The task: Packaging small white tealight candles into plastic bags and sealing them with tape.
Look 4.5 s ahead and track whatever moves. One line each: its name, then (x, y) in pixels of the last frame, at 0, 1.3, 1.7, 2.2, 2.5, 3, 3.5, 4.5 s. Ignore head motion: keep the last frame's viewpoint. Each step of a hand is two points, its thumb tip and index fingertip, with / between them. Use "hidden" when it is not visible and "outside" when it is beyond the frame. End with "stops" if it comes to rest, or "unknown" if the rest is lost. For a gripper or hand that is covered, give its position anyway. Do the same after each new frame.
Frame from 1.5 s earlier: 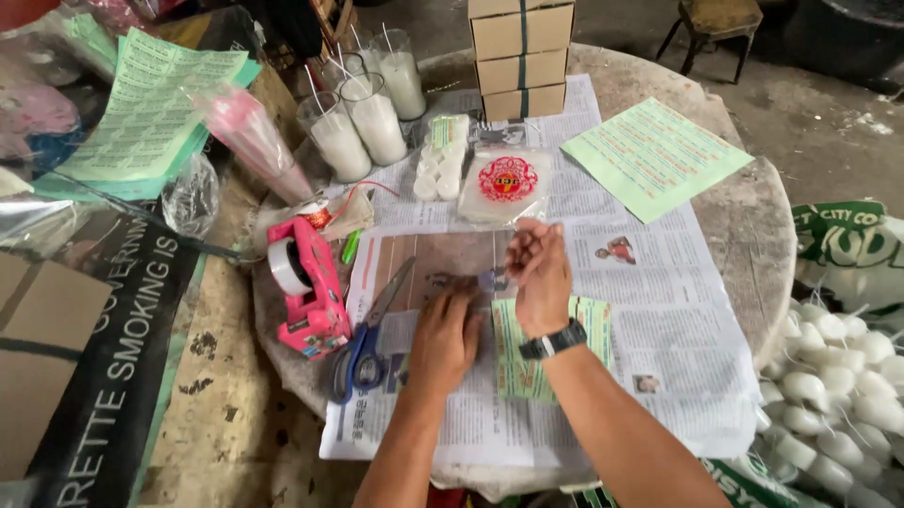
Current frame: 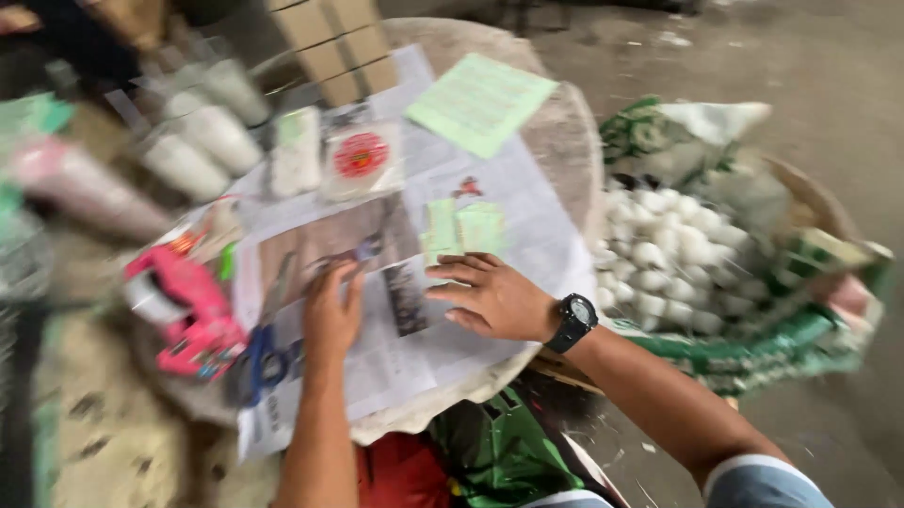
blue-handled scissors: (268, 332) (264, 323) (294, 476) outside outside outside outside outside
small white tealight candle: hidden hidden (488, 334) (402, 477) (398, 498) (401, 501) (379, 507) (396, 488)
left hand: (361, 274)/(354, 265) (265, 364)/(246, 344) outside/(327, 476) outside outside outside outside outside
right hand: (444, 316)/(429, 295) (694, 214)/(689, 207) (501, 342)/(459, 336) outside/(370, 480) outside/(368, 505) outside/(371, 505) outside outside/(372, 486)

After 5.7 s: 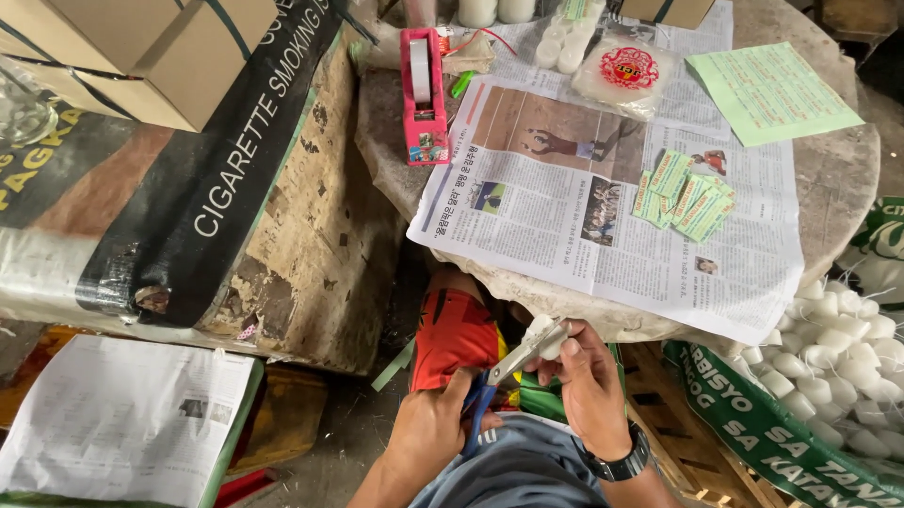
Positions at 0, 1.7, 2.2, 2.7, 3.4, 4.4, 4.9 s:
blue-handled scissors: (493, 377) hidden hidden (450, 364) (474, 376) (496, 371) (497, 368)
small white tealight candle: (547, 337) (547, 132) stops
small white tealight candle: hidden hidden hidden outside (571, 315) (566, 322) (564, 326)
right hand: (571, 341)/(555, 340) (860, 242)/(894, 234) (819, 292)/(827, 261) (901, 267)/outside (589, 329)/(577, 298) (572, 337)/(575, 293) (568, 347)/(571, 305)

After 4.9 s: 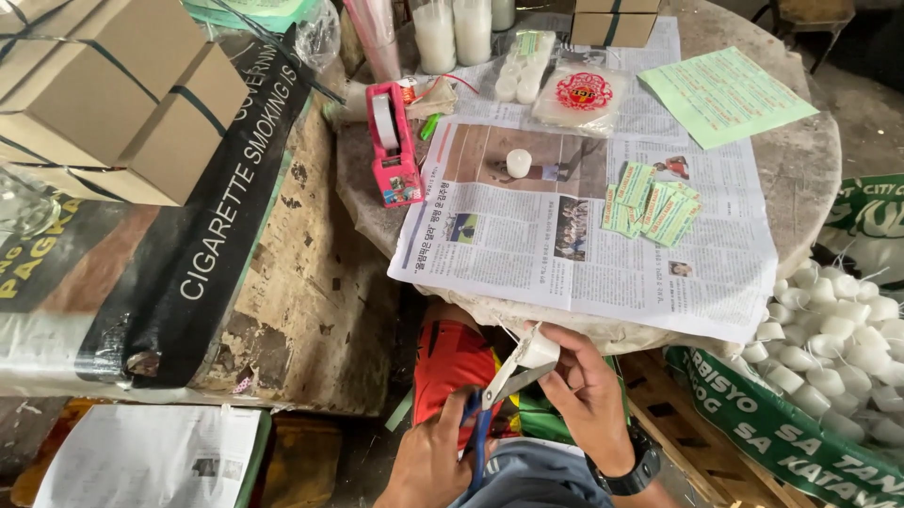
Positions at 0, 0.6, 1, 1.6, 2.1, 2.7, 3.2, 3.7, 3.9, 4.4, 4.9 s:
blue-handled scissors: (489, 398) (485, 398) (491, 397) (490, 401) (470, 396) (479, 386) (476, 390) (485, 384) (486, 382) (490, 384) (478, 391)
small white tealight candle: (538, 350) (537, 349) (536, 353) (537, 340) (537, 336) (537, 349) (540, 345) (530, 348) (528, 349) (528, 348) (511, 356)
left hand: (494, 442)/(472, 390) (495, 444)/(465, 395) (497, 443)/(467, 397) (505, 454)/(473, 399) (489, 434)/(458, 387) (488, 433)/(460, 379) (488, 436)/(459, 383) (504, 437)/(477, 400) (505, 434)/(483, 398) (507, 432)/(484, 404) (489, 433)/(471, 396)
right hand: (544, 370)/(543, 329) (542, 367)/(539, 339) (537, 370)/(546, 344) (544, 364)/(549, 357) (545, 362)/(546, 320) (556, 356)/(540, 335) (571, 341)/(542, 333) (535, 370)/(542, 342) (535, 373)/(542, 343) (533, 372)/(541, 345) (513, 377)/(516, 355)

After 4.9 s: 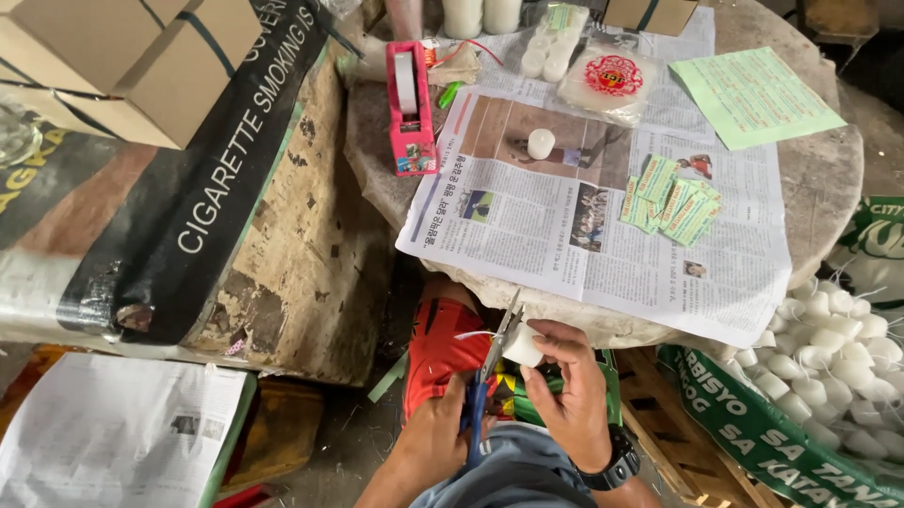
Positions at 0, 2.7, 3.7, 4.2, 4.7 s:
blue-handled scissors: (483, 375) (378, 358) (483, 372) (495, 373) (471, 380)
small white tealight candle: (524, 344) (571, 155) stops
small white tealight candle: hidden hidden (559, 329) (538, 351) (542, 342)
left hand: (492, 419)/(475, 380) (403, 375)/(393, 359) (494, 413)/(472, 360) (503, 417)/(484, 366) (487, 413)/(471, 366)
right hand: (531, 367)/(535, 345) (806, 353)/(822, 343) (578, 338)/(556, 312) (549, 354)/(533, 333) (547, 360)/(546, 326)

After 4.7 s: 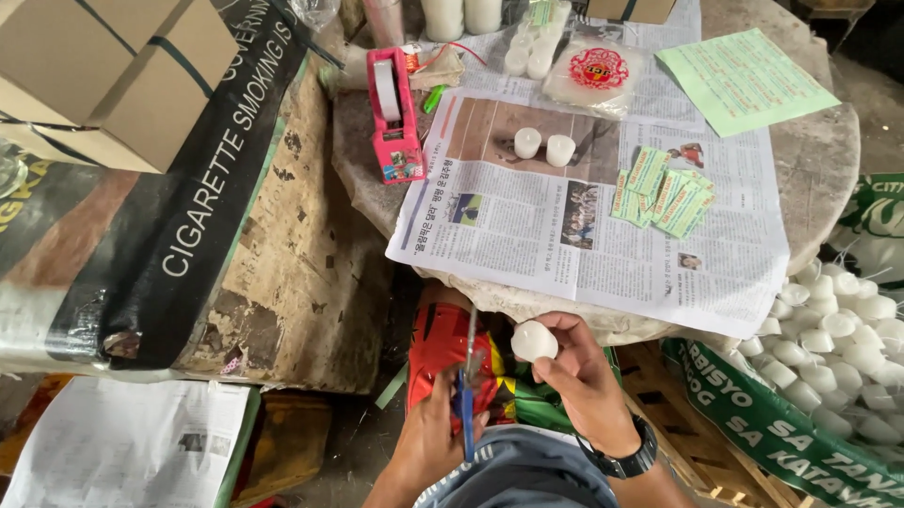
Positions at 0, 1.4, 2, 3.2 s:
blue-handled scissors: (468, 384) (472, 388) (436, 369) (445, 366)
small white tealight candle: (534, 341) (538, 350) (533, 342) (525, 158)
left hand: (485, 416)/(467, 369) (463, 408)/(460, 379) (459, 403)/(441, 369) (467, 405)/(449, 365)
right hand: (539, 360)/(538, 326) (570, 347)/(526, 332) (547, 354)/(535, 308) (520, 170)/(529, 142)

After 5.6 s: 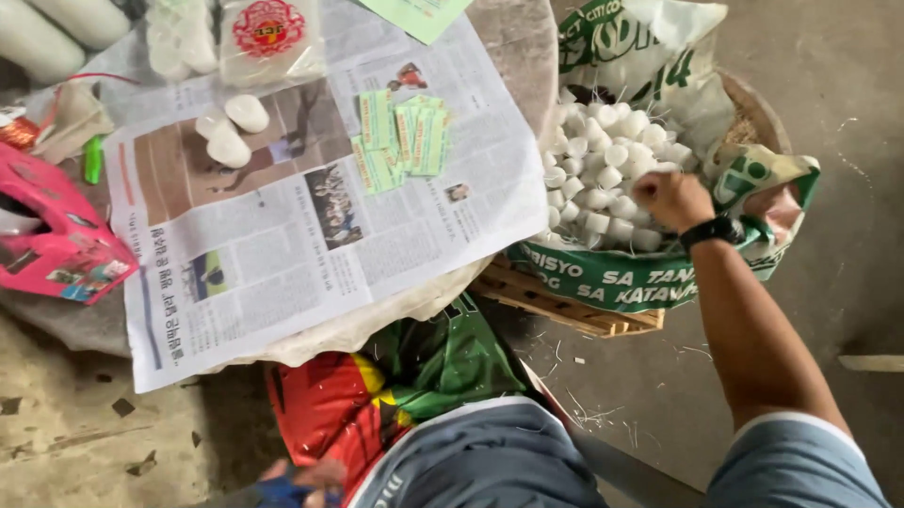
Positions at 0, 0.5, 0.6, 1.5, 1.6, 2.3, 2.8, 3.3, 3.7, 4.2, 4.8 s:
blue-handled scissors: (268, 492) (234, 482) (237, 484) (361, 440) (359, 437) (331, 456) (327, 461) (357, 447) (342, 449) (331, 450) (326, 454)
small white tealight candle: hidden hidden hidden (373, 385) (367, 400) (349, 401) (351, 406) (353, 391) (350, 402) (344, 392) (349, 393)
left hand: (295, 461)/(307, 466) (301, 489)/(269, 449) (307, 486)/(275, 450) (393, 482)/(341, 433) (393, 479)/(344, 432) (360, 485)/(324, 446) (330, 489)/(295, 454) (366, 487)/(342, 452) (345, 487)/(313, 450) (338, 486)/(302, 452) (334, 487)/(298, 453)
right hand: (641, 191)/(640, 196) (598, 227)/(585, 214) (596, 232)/(596, 215) (379, 412)/(357, 362) (365, 428)/(351, 372) (358, 411)/(331, 372) (362, 415)/(333, 388) (367, 406)/(347, 369) (366, 419)/(346, 383) (368, 408)/(348, 380) (364, 389)/(338, 365)

